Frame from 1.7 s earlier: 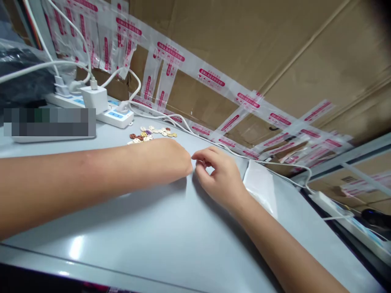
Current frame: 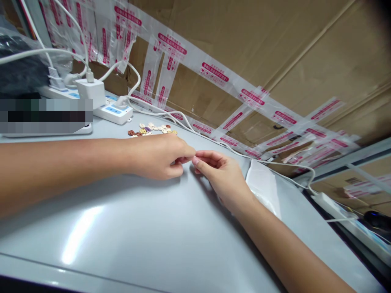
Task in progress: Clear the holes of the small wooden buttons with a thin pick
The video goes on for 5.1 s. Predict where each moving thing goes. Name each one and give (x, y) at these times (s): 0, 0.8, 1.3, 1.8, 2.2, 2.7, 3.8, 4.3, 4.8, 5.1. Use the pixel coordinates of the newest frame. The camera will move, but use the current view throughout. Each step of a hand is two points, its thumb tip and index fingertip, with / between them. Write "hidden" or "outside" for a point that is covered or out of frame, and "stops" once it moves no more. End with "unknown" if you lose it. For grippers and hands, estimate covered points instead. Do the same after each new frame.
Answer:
left hand: (176, 166)/(175, 167) (185, 157)/(182, 162) (189, 162)/(185, 167) (189, 160)/(185, 166) (189, 158)/(185, 162) (187, 157)/(187, 162) (187, 159)/(185, 164) stops

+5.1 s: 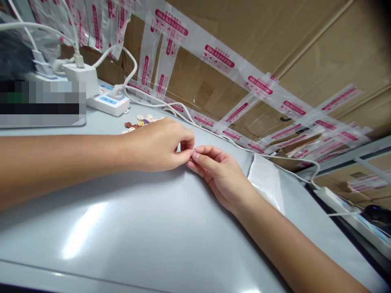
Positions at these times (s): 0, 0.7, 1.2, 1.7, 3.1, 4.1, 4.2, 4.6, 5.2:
small cream wooden button: (194, 151) (202, 145) (201, 147) (200, 148) (196, 150) stops
small cream wooden button: hidden hidden (184, 136) (184, 137) (194, 139) (193, 140) (194, 140) stops
right hand: (191, 153)/(197, 152) (200, 147)/(208, 147) (199, 146)/(207, 146) (198, 147)/(204, 145) (195, 151)/(202, 148) stops

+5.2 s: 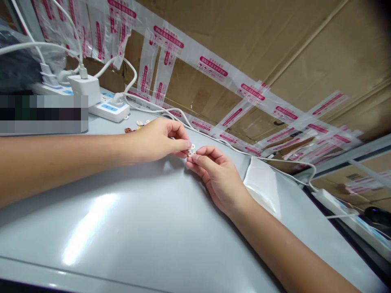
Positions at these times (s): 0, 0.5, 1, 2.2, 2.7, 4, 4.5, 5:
small cream wooden button: (192, 146) (194, 150) (195, 150) (191, 153) (192, 154) hidden hidden hidden
left hand: (195, 147)/(189, 147) (195, 149)/(189, 149) (194, 153)/(194, 152) (189, 155)/(194, 159) (189, 158)/(189, 160) (188, 159)/(182, 157) (174, 151)/(181, 161) (185, 161)/(177, 168)
right hand: (192, 155)/(199, 154) (191, 154)/(198, 155) (192, 154)/(199, 154) (192, 153)/(198, 153) (192, 154)/(199, 153) (190, 155)/(198, 155) (214, 148)/(216, 148) (258, 205)/(252, 206)

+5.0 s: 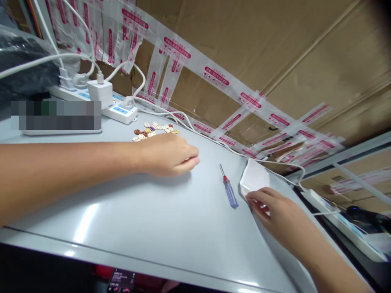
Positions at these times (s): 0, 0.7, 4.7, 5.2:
left hand: (192, 161)/(183, 167) (187, 166)/(174, 170) unknown
right hand: (253, 202)/(247, 202) (250, 200)/(247, 201) (39, 201)/(60, 124) unknown

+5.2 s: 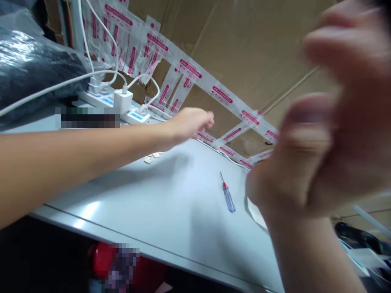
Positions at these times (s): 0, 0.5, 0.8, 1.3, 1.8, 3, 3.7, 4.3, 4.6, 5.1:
small screwdriver pick with clear purple handle: (227, 194) (227, 194) (224, 183) (221, 178) (217, 181) stops
small cream wooden button: hidden hidden hidden (193, 149) (201, 162) (206, 164) (208, 168) (211, 165) stops
left hand: (210, 108)/(212, 122) (177, 131)/(178, 134) (169, 140)/(168, 147) (193, 152)/(193, 152) (201, 163)/(203, 161) (206, 168)/(209, 164) (208, 169)/(212, 169) (211, 166)/(212, 168) (209, 167)/(212, 172) (208, 167)/(210, 173)

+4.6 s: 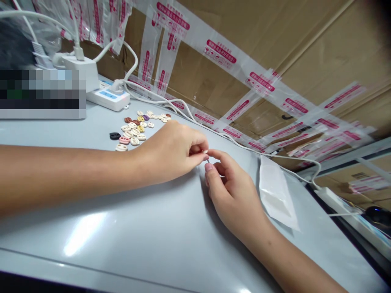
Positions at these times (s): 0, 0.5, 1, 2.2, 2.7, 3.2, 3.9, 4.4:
small screwdriver pick with clear purple handle: (213, 172) (213, 171) (217, 170) (220, 171) (223, 178) (223, 178) hidden hidden
small cream wooden button: (206, 152) (205, 150) (207, 151) (195, 159) (196, 161) (198, 162) (202, 162) (202, 163)
left hand: (202, 153)/(206, 159) (200, 152)/(204, 160) (200, 154)/(202, 161) (194, 161)/(189, 165) (196, 167)/(193, 173) (194, 168)/(194, 172) (199, 165)/(198, 169) (199, 164)/(198, 168)
right hand: (206, 166)/(200, 156) (207, 165)/(200, 153) (207, 162)/(203, 152) (218, 169)/(214, 163) (204, 170)/(203, 167) (207, 168)/(204, 165) (202, 164)/(202, 164) (203, 163)/(206, 164)

